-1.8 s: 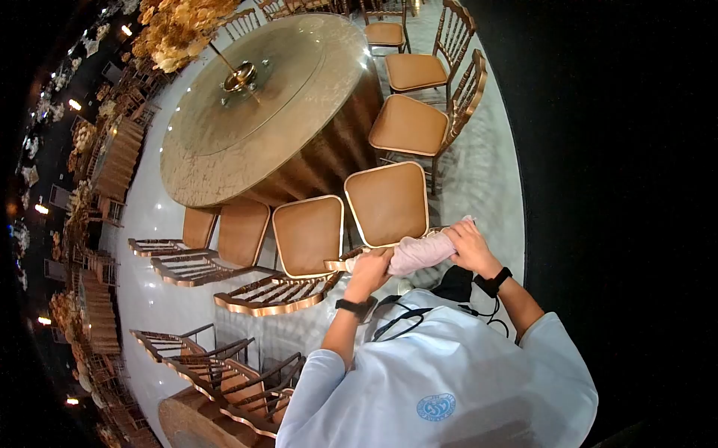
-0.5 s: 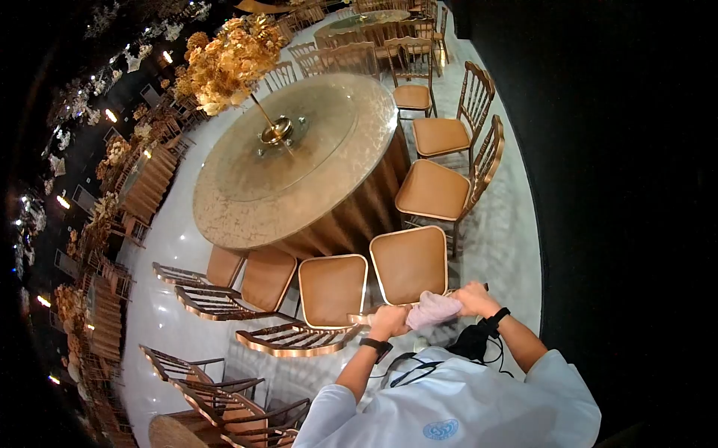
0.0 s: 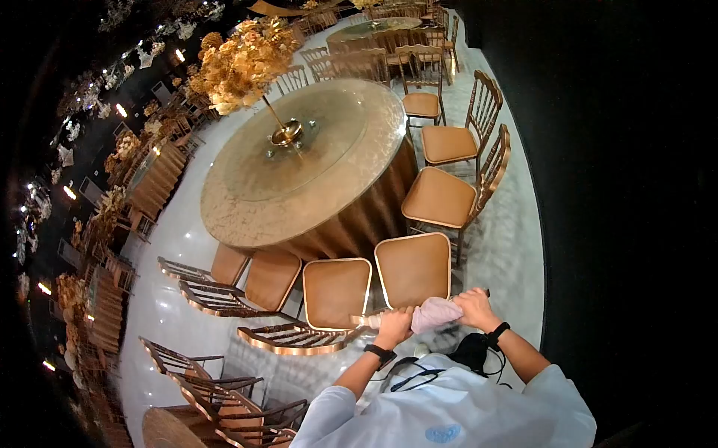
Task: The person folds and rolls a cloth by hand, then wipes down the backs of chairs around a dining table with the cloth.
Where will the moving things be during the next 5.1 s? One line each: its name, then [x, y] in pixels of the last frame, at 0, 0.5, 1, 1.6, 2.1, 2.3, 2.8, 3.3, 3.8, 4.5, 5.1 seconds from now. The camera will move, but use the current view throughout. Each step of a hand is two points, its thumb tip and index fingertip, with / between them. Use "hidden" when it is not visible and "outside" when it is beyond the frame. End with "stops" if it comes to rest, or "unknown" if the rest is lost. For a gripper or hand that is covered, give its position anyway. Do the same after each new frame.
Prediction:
pink cloth: [435, 314] [438, 312] [439, 312] [442, 310] [444, 312] [445, 313] [453, 312] [454, 312] [462, 307] [515, 268] [541, 252]
left hand: [411, 327]/[408, 314] [424, 329]/[423, 312] [427, 331]/[424, 312] [434, 328]/[428, 309] [434, 324]/[427, 312] [425, 327]/[424, 317] [436, 319]/[435, 313] [437, 322]/[434, 320] [454, 319]/[448, 311] [516, 278]/[512, 270] [544, 254]/[543, 248]
right hand: [457, 315]/[455, 306] [458, 315]/[457, 309] [455, 321]/[453, 309] [463, 318]/[456, 306] [461, 318]/[457, 306] [466, 320]/[460, 311] [476, 316]/[469, 303] [476, 315]/[464, 307] [488, 301]/[475, 299] [531, 268]/[517, 258] [552, 260]/[543, 249]

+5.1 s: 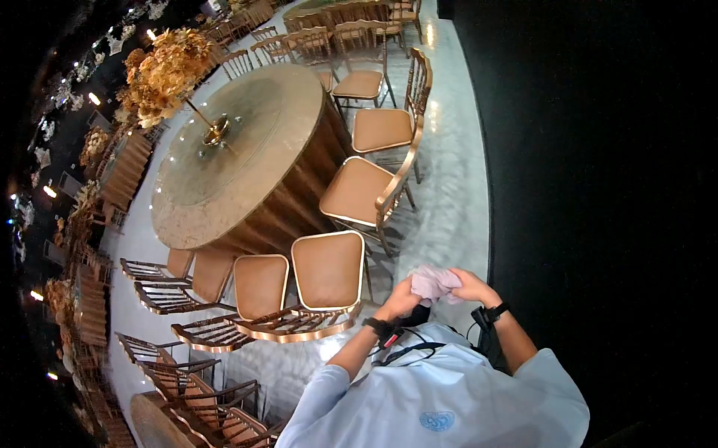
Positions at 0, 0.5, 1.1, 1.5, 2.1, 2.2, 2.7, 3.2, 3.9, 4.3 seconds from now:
pink cloth: [433, 283] [407, 229] [381, 200] [383, 203] [395, 192] [395, 192] [396, 194] [395, 191] [403, 185] [404, 184]
left hand: [429, 291]/[432, 282] [400, 236]/[400, 228] [374, 210]/[368, 202] [377, 213]/[371, 208] [391, 213]/[375, 197] [393, 217]/[376, 198] [392, 216]/[381, 202] [383, 200]/[378, 195] [392, 206]/[384, 195] [394, 210]/[385, 196]
right hand: [451, 291]/[444, 276] [431, 234]/[424, 220] [403, 196]/[387, 179] [404, 196]/[387, 184] [411, 182]/[393, 172] [411, 178]/[394, 171] [409, 183]/[401, 179] [410, 185]/[402, 180] [418, 170]/[406, 165] [421, 171]/[410, 163]

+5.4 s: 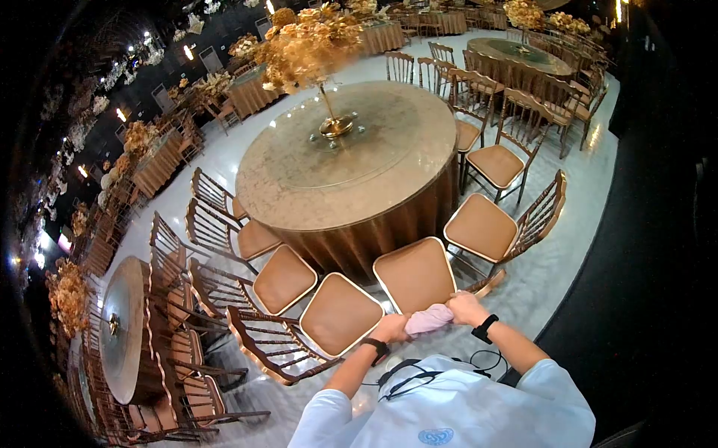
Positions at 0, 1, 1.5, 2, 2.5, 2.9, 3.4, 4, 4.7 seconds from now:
pink cloth: [429, 320] [443, 316] [443, 315] [442, 315] [445, 314] [446, 315] [451, 315] [451, 312] [443, 318]
left hand: [409, 339]/[410, 321] [422, 332]/[426, 310] [428, 334]/[429, 322] [430, 333]/[434, 322] [429, 326]/[427, 313] [430, 331]/[427, 320] [438, 330]/[436, 319] [433, 328]/[431, 315] [416, 334]/[420, 312]
right hand: [456, 316]/[452, 309] [467, 306]/[463, 299] [467, 311]/[465, 308] [461, 308]/[459, 306] [465, 307]/[461, 294] [465, 308]/[464, 305] [470, 311]/[463, 305] [470, 308]/[465, 294] [464, 313]/[462, 295]

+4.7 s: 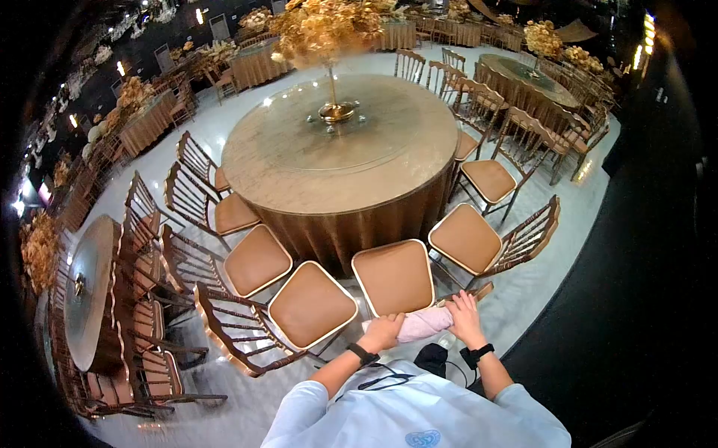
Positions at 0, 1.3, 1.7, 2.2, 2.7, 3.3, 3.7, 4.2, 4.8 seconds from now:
left hand: [394, 338]/[401, 315] [392, 338]/[392, 323] [388, 333]/[389, 318] [387, 333]/[385, 322] [393, 339]/[395, 324] [396, 344]/[401, 328] [385, 335]/[390, 321] [399, 338]/[395, 319] [403, 344]/[410, 327]
right hand: [446, 322]/[447, 304] [437, 323]/[435, 310] [442, 323]/[436, 304] [440, 323]/[435, 304] [439, 322]/[433, 307] [441, 329]/[438, 320] stops

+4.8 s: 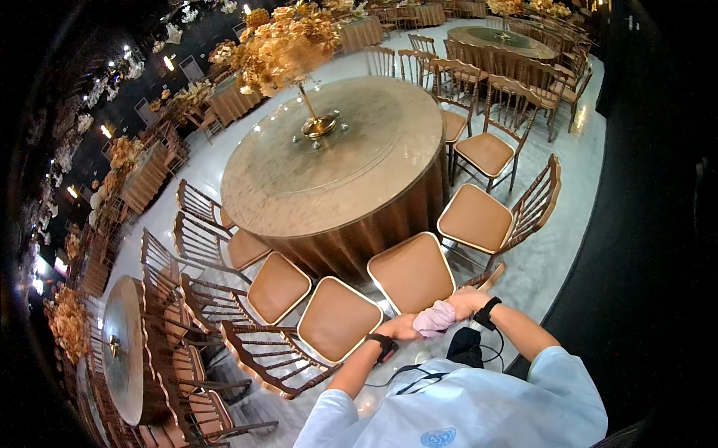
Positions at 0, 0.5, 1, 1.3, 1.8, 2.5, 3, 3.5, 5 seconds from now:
left hand: [425, 341]/[431, 323] [418, 334]/[417, 318] [406, 336]/[404, 321] [410, 339]/[408, 329] [417, 339]/[415, 325] [436, 335]/[425, 319] [437, 338]/[433, 322] [426, 326]/[424, 318] [421, 338]/[422, 322]
right hand: [461, 318]/[454, 311] [456, 313]/[445, 301] [459, 312]/[451, 295] [462, 315]/[451, 308] [459, 315]/[447, 307] [461, 315]/[457, 307] [461, 317]/[461, 311] [457, 311]/[452, 302] [470, 309]/[460, 300]

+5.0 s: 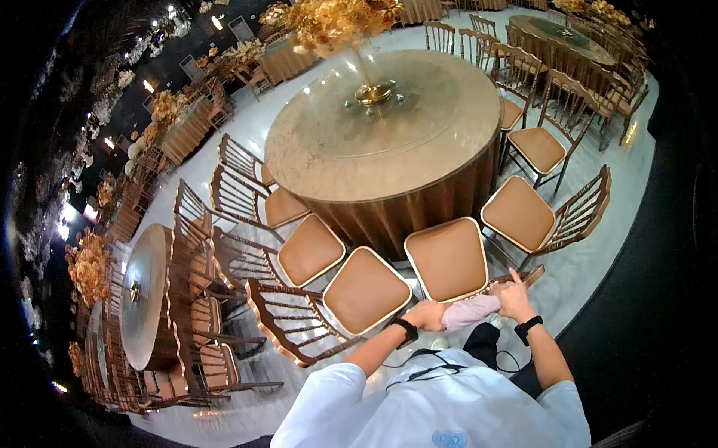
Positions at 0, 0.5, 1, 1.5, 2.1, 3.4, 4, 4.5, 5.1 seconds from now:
pink cloth: [469, 310] [470, 308] [484, 304] [481, 307] [479, 306] [456, 310] stops
left hand: [448, 327]/[451, 311] [443, 325]/[446, 299] [464, 323]/[466, 290] [464, 326]/[467, 307] [460, 322]/[464, 302] [441, 327]/[438, 313] [427, 325]/[438, 303] [434, 321]/[438, 307] [443, 325]/[440, 315]
right hand: [500, 307]/[493, 295] [499, 307]/[498, 286] [519, 294]/[513, 281] [495, 300]/[495, 298] [490, 309]/[491, 296] [476, 319]/[474, 313] [474, 320]/[473, 297] [473, 314]/[470, 303] [470, 322]/[468, 312]

